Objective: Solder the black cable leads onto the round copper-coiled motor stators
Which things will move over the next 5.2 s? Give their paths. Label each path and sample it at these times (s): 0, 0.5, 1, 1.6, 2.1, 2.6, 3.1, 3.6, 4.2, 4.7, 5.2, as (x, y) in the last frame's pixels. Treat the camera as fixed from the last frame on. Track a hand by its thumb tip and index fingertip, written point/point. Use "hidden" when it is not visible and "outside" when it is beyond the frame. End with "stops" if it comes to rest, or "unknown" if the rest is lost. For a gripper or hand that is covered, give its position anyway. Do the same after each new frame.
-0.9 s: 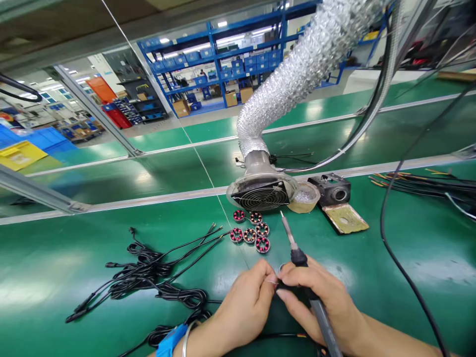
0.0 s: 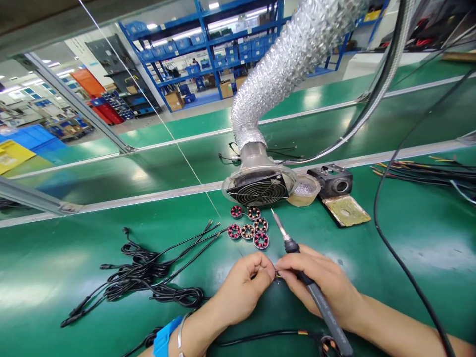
soldering iron: (311, 284) (308, 276) (357, 262) (354, 261) (355, 280) (361, 286) (360, 287) (313, 288) (311, 288) (315, 286) (309, 286)
bundled black cable: (155, 338) (155, 333) (157, 332) (159, 331) (160, 331) (160, 330) (159, 331) (159, 333) stops
left hand: (277, 267)/(270, 280) (271, 260)/(266, 270) (267, 258)/(265, 270) (268, 259)/(266, 272) (268, 259)/(266, 272) (268, 259)/(266, 272) (269, 259)/(266, 273) (275, 268)/(272, 282) (272, 270)/(271, 285) (271, 269)/(271, 282) (276, 269)/(267, 281)
right hand: (290, 271)/(280, 268) (293, 277)/(277, 261) (325, 255)/(310, 247) (320, 257)/(309, 253) (321, 274)/(309, 268) (327, 279)/(312, 270) (325, 278)/(310, 265) (287, 269)/(275, 269) (286, 271)/(273, 268) (290, 271)/(277, 269) (287, 274)/(274, 268)

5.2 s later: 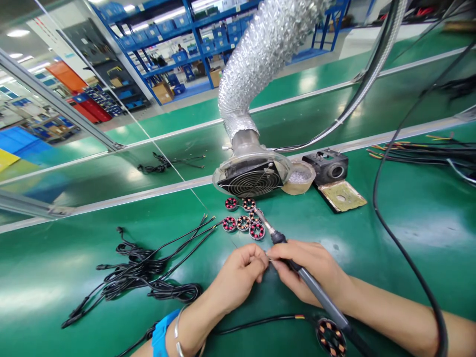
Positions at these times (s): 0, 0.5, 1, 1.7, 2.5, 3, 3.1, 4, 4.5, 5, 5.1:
soldering iron: (303, 274) (302, 270) (355, 270) (354, 279) (319, 277) (303, 285) (303, 288) (303, 283) stops
left hand: (271, 258)/(263, 271) (264, 255)/(264, 264) (262, 259)/(263, 268) (266, 256)/(264, 269) (266, 254)/(265, 272) (267, 259)/(268, 275) stops
right hand: (282, 263)/(268, 259) (281, 256)/(269, 252) (321, 268)/(303, 255) (324, 275)/(310, 271) (291, 261)/(277, 254) (282, 266)/(268, 265) (282, 267)/(267, 270) (287, 270)/(269, 267) (286, 272)/(267, 265) (283, 267)/(269, 260) (282, 267)/(269, 260)

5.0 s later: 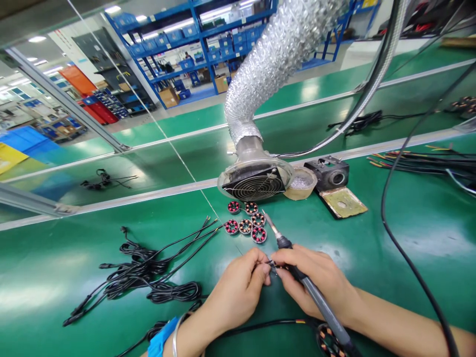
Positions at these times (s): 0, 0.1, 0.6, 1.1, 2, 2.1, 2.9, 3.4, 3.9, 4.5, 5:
soldering iron: (306, 283) (305, 284) (302, 286) (300, 298) (317, 279) (337, 281) (358, 282) (362, 289) (358, 280) (365, 258) (362, 257)
left hand: (268, 265)/(269, 279) (269, 265)/(270, 280) (267, 262)/(269, 274) (274, 265)/(269, 278) (270, 256)/(265, 271) (270, 257)/(265, 272) (270, 258)/(265, 273) (270, 258)/(266, 273) (270, 255)/(265, 274) (269, 253)/(266, 271) (265, 259)/(262, 269)
right hand: (285, 271)/(272, 262) (284, 270)/(271, 263) (286, 277)/(267, 268) (288, 277)/(267, 270) (297, 267)/(279, 252) (309, 269)/(289, 250) (326, 278)/(311, 277) (330, 285)/(315, 281) (327, 275)/(313, 272) (330, 247)/(318, 237) (325, 234)/(316, 225)

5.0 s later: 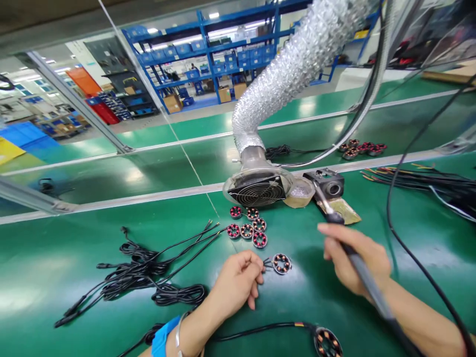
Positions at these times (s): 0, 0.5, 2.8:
soldering iron: (356, 260) (303, 276) hidden
bundled black cable: (154, 334) (155, 334) (80, 305)
left hand: (266, 262)/(262, 272) (266, 274)/(268, 281) (61, 332)/(71, 318)
right hand: (322, 239)/(314, 230) (283, 270)/(275, 267) unknown

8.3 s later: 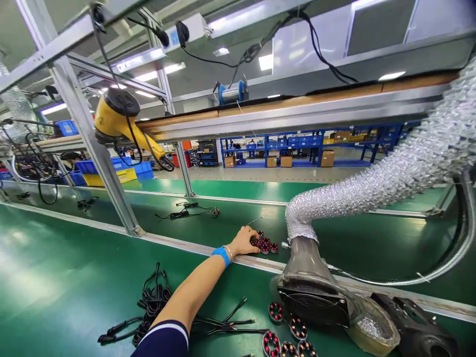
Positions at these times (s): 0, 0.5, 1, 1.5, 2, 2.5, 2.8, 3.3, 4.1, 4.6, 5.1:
bundled black cable: hidden hidden hidden hidden (171, 332) (171, 332) (171, 332) (171, 332) (178, 352) outside outside
handful of motor stators: hidden (246, 237) (249, 303) outside outside stops
thin solder wire: hidden hidden hidden (292, 253) (260, 256) (264, 273) (271, 264) (271, 278) (289, 262) stops

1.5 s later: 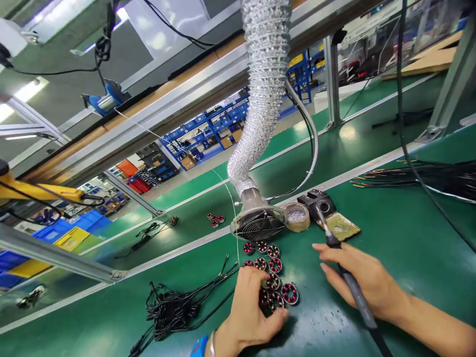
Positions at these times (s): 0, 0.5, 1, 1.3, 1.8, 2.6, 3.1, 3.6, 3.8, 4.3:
soldering iron: (348, 278) (309, 309) (304, 317) (305, 315) (303, 314) (310, 302) (307, 303) (305, 311) (304, 311) (301, 293)
bundled black cable: hidden (179, 318) (179, 318) (179, 318) (179, 318) (191, 324) outside outside (282, 309) (282, 291)
handful of motor stators: (271, 295) (267, 282) stops
red-coiled motor stator: (290, 294) (297, 304) (290, 311) (292, 306) (290, 304) (298, 300) (296, 299) (287, 301) (285, 305) (286, 298)
thin solder wire: (234, 208) (214, 225) (217, 234) (217, 225) (215, 234) (218, 216) stops
left hand: (282, 308)/(273, 286) (269, 301)/(279, 308) (281, 299)/(277, 311) (282, 301)/(276, 309) (278, 291)/(270, 305) (229, 301)/(227, 303) (209, 336)/(213, 334) (273, 313)/(275, 322) (275, 304)/(286, 325) (277, 293)/(280, 310)
right hand: (328, 267)/(320, 261) (298, 309)/(286, 293) (302, 321)/(284, 305) (302, 316)/(285, 300) (299, 314)/(284, 299) (304, 310)/(289, 289) (301, 311)/(284, 286) (294, 308)/(287, 304) (291, 309)/(286, 311) (286, 294)/(284, 287)

